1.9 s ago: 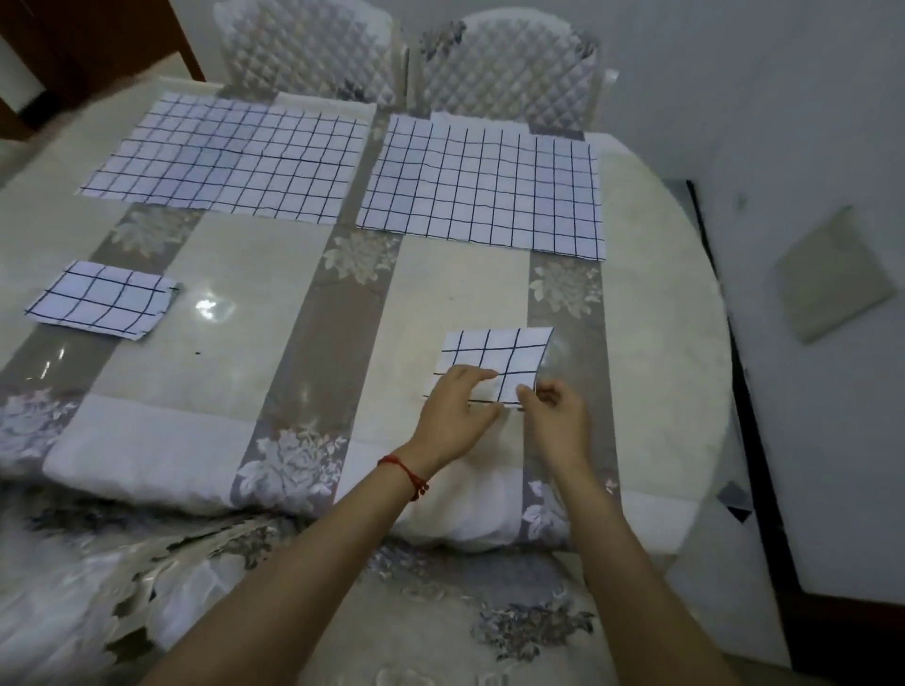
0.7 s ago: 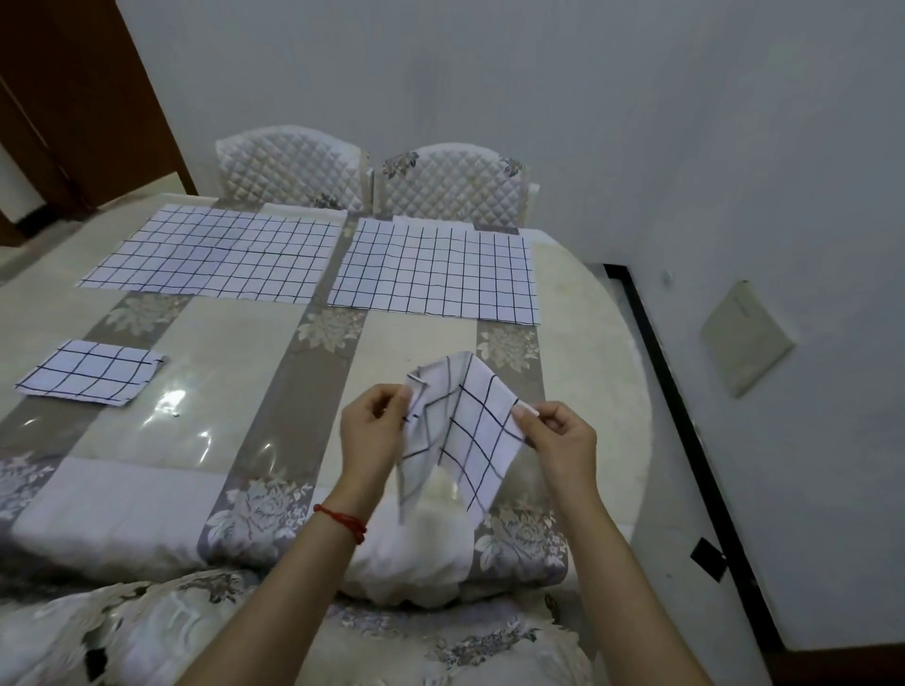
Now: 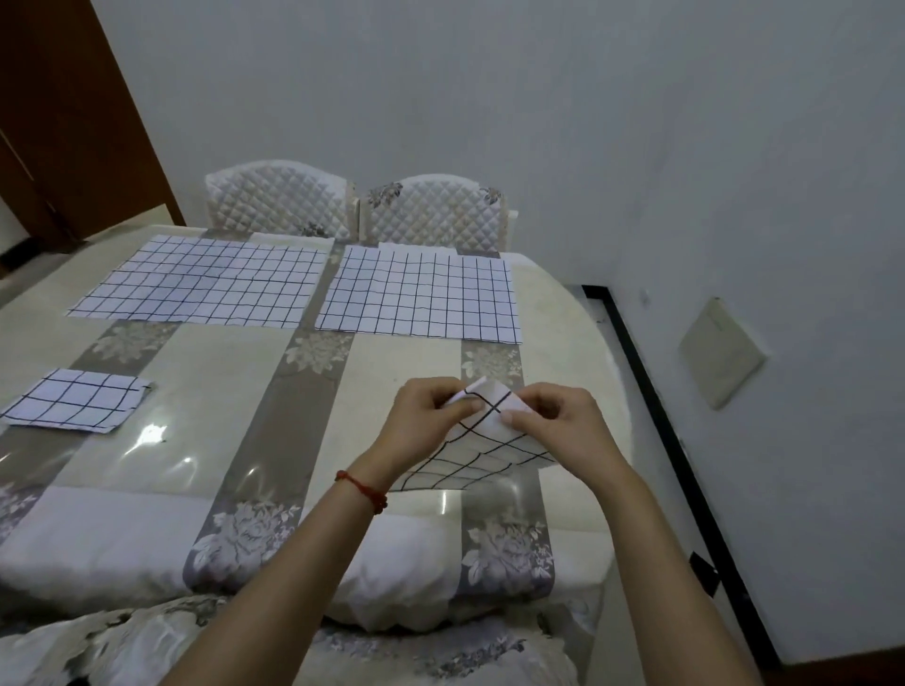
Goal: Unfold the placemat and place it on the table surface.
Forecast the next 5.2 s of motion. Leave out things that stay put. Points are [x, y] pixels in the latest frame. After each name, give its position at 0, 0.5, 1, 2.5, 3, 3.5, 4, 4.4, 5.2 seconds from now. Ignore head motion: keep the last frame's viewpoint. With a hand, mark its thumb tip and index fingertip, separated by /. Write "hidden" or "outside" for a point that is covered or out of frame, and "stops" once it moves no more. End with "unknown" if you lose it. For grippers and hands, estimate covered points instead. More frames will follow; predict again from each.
white grid-pattern placemat: [478, 443] [497, 450] [497, 439] [496, 454] [444, 425] [400, 401] [399, 431] [410, 443] [407, 454]
left hand: [480, 400]/[477, 419] [440, 377]/[420, 352] [478, 403]/[473, 429] [473, 390]/[480, 393] [375, 333]/[378, 333] [240, 301]/[242, 295] [244, 325]/[249, 322] [285, 358]/[287, 360] [302, 407]/[281, 396]
right hand: [499, 415]/[501, 413] [514, 400]/[539, 424] [498, 398]/[499, 400] [505, 386]/[512, 407] [558, 367]/[559, 350] [614, 352]/[606, 338] [572, 316]/[571, 309] [516, 363]/[530, 353] [500, 427]/[536, 420]

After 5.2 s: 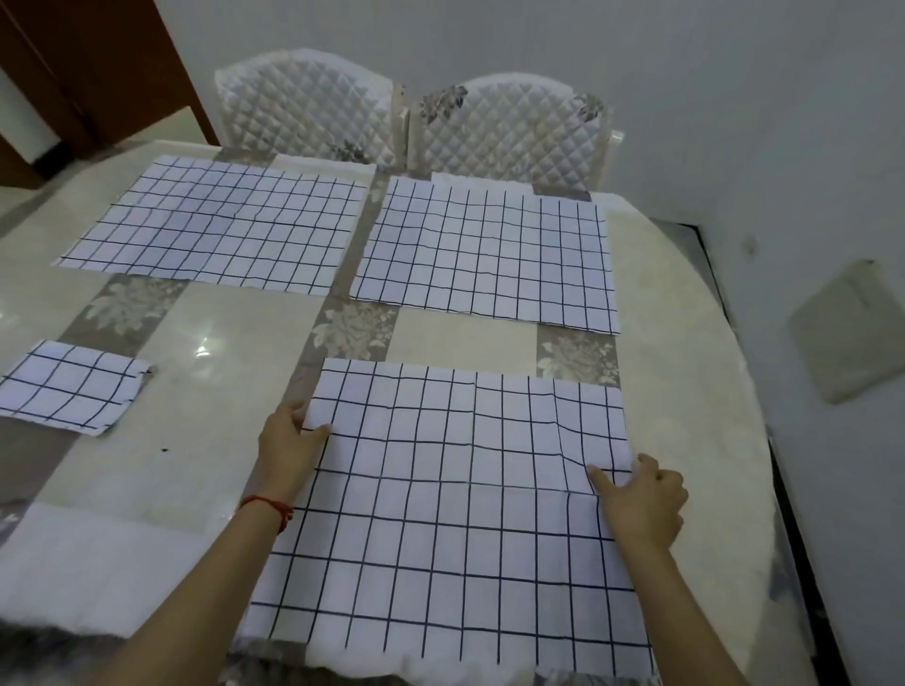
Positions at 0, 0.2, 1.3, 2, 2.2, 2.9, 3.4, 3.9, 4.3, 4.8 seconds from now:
white grid-pattern placemat: [464, 495] [462, 493] [470, 480] stops
left hand: [330, 423]/[304, 403] [323, 436]/[303, 410] [325, 420]/[324, 404] [379, 425]/[372, 402] [452, 459]/[443, 438] [456, 463]/[441, 428] [446, 461]/[425, 423] [442, 447]/[436, 405] [411, 510]/[401, 472] [283, 519]/[260, 481]
right hand: [589, 468]/[639, 459] [589, 471]/[639, 469] [472, 470]/[480, 443] [478, 473]/[485, 442] [466, 458]/[471, 431] [553, 428]/[568, 400] [493, 478]/[508, 447] [489, 481]/[505, 445] [488, 485]/[505, 443] [471, 483]/[491, 444]

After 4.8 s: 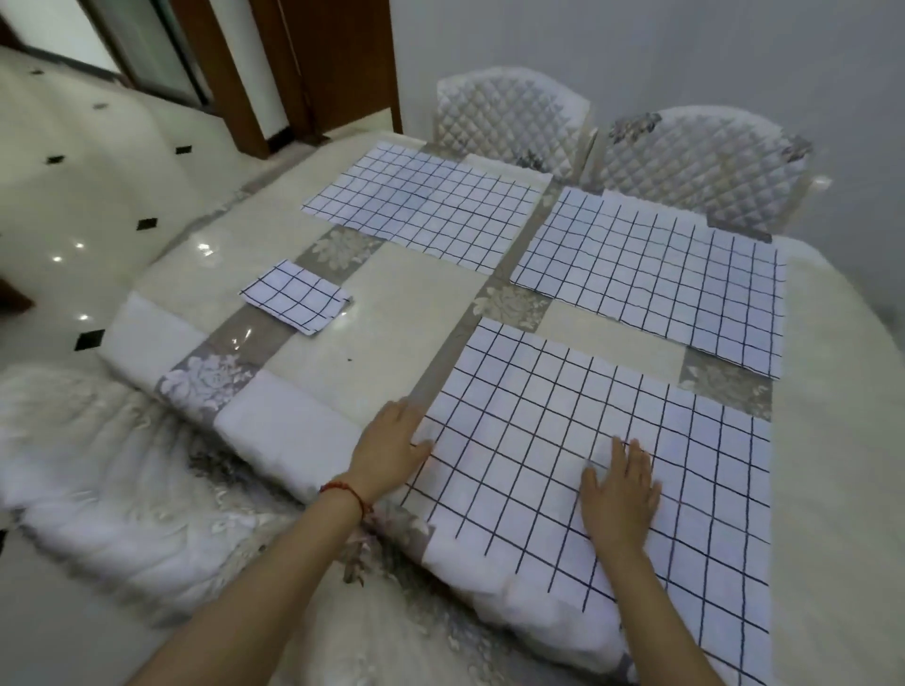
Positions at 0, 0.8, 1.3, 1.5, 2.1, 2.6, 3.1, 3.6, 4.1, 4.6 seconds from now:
white grid-pattern placemat: [296, 297] [296, 297] [299, 309] [292, 316] [213, 279] [181, 302] [246, 337] [245, 330] [275, 358] [287, 316]
left hand: [432, 434]/[417, 402] [240, 292]/[243, 282] [251, 292]/[253, 288] [250, 295]/[253, 299] [214, 235]/[215, 239] [172, 190]/[166, 191] [231, 307]/[262, 265] [251, 229]/[232, 245] [280, 236]/[294, 259] [274, 225]/[266, 242]
right hand: [591, 464]/[617, 438] [333, 315]/[355, 302] [332, 293]/[340, 294] [327, 308]/[324, 311] [229, 256]/[243, 229] [220, 291]/[239, 296] [245, 300]/[262, 306] [332, 326]/[305, 365] [293, 256]/[308, 291] [325, 270]/[313, 286]

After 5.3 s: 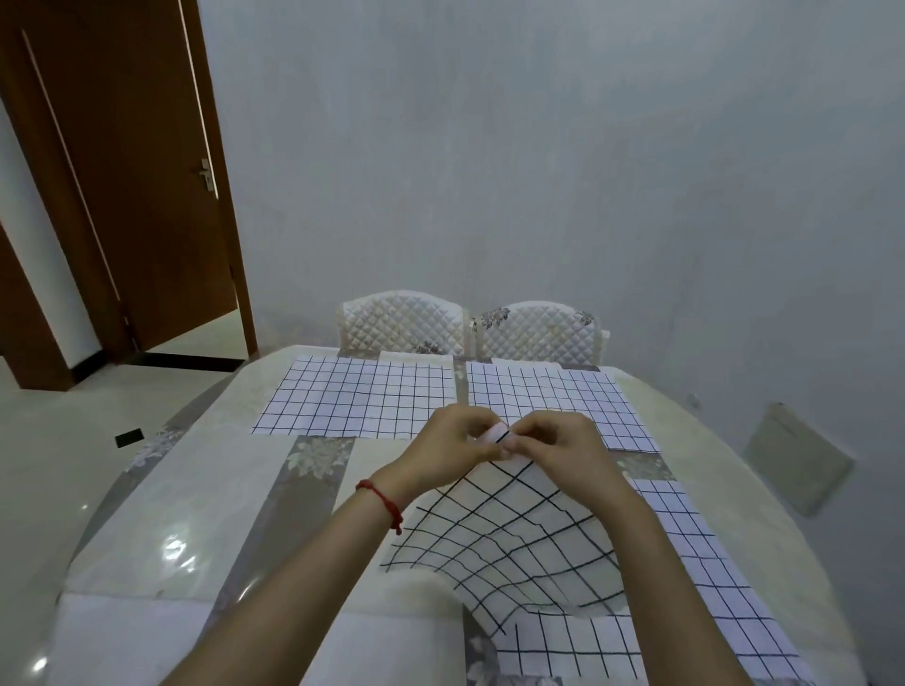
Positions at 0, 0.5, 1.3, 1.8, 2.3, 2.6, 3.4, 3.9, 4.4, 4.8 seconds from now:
white grid-pattern placemat: [506, 535] [457, 495] [515, 549] [488, 548] [479, 549] [473, 552] [414, 490] [350, 425] [318, 378] [324, 474]
left hand: [514, 449]/[505, 441] [431, 387]/[429, 396] [502, 452]/[508, 457] [487, 442]/[497, 454] [473, 443]/[483, 455] [465, 443]/[475, 458] [331, 416]/[337, 427] [244, 348]/[251, 353] [201, 363]/[207, 362] [193, 472]/[204, 473]
right hand: [501, 437]/[500, 442] [569, 492]/[579, 510] [497, 439]/[497, 449] [493, 437]/[501, 454] [486, 442]/[492, 456] [483, 446]/[489, 463] [493, 420]/[505, 434] [458, 357]/[459, 360] [458, 394]/[463, 395] [462, 526]/[446, 504]

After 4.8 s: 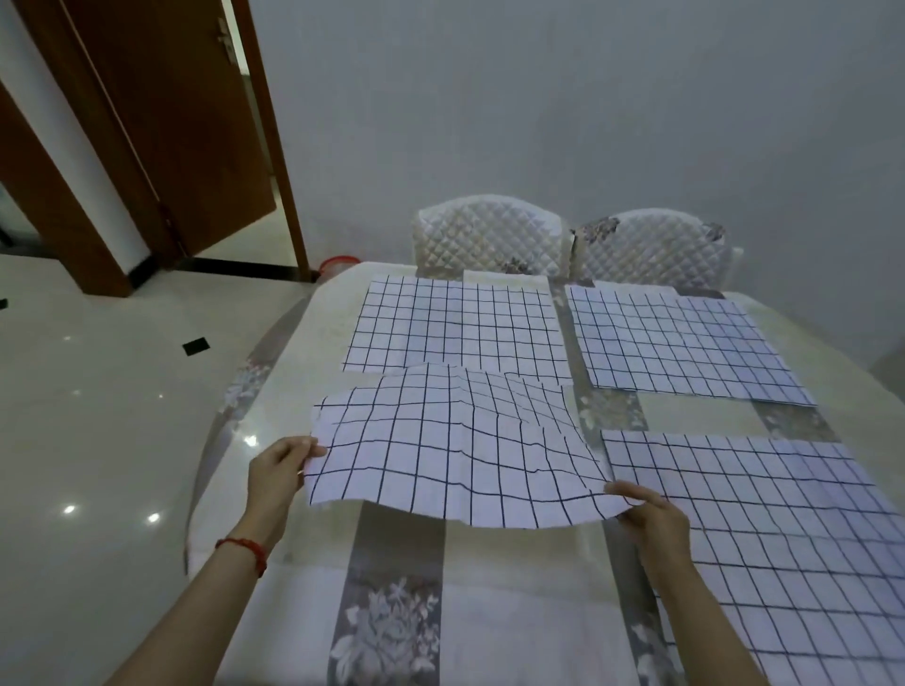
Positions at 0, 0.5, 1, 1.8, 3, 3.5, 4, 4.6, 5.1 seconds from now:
white grid-pattern placemat: [460, 446] [456, 476] [450, 479] [442, 496] [447, 509] [454, 503] [446, 508] stops
left hand: [309, 440]/[322, 442] [322, 496]/[307, 497] [315, 483]/[334, 493] [287, 523]/[260, 548] [314, 472]/[305, 500] [355, 430]/[336, 432] [325, 444]/[309, 447] [392, 452]/[379, 431] [454, 493]/[439, 471]
right hand: [626, 512]/[608, 488] [596, 528]/[610, 513] [590, 538]/[595, 526] [591, 556]/[594, 544] [503, 530]/[511, 508] [501, 532]/[509, 506] [502, 533]/[510, 499] [487, 504]/[500, 473] [481, 506]/[489, 478]

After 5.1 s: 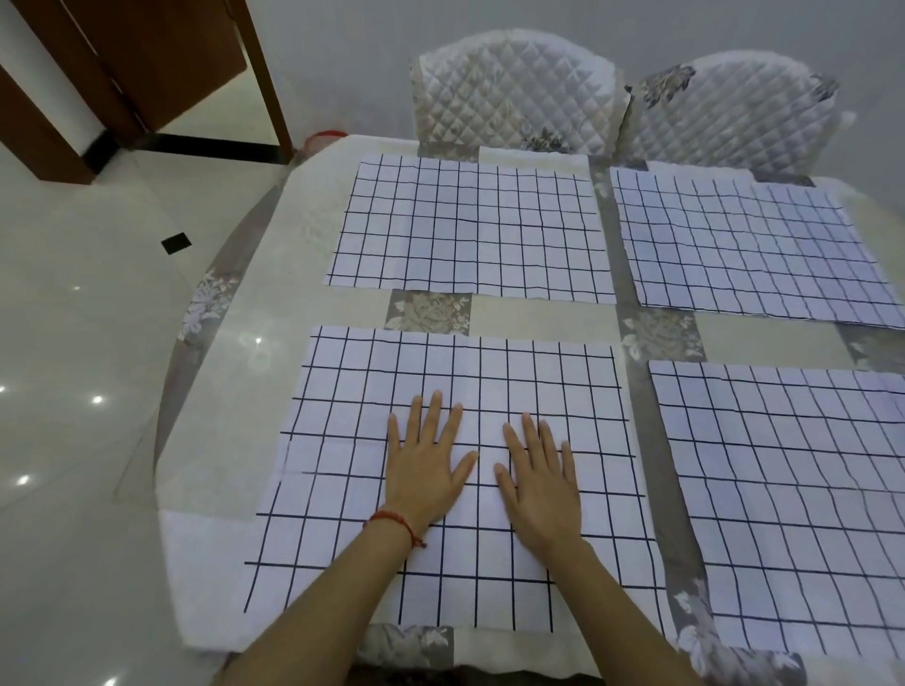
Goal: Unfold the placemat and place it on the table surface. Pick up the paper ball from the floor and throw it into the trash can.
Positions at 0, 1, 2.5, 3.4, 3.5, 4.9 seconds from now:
left hand: [470, 442]/[450, 411] [471, 441]/[441, 405] [445, 480]/[433, 441] outside outside outside
right hand: [502, 460]/[512, 423] [533, 448]/[546, 408] [537, 472]/[539, 444] outside outside unknown

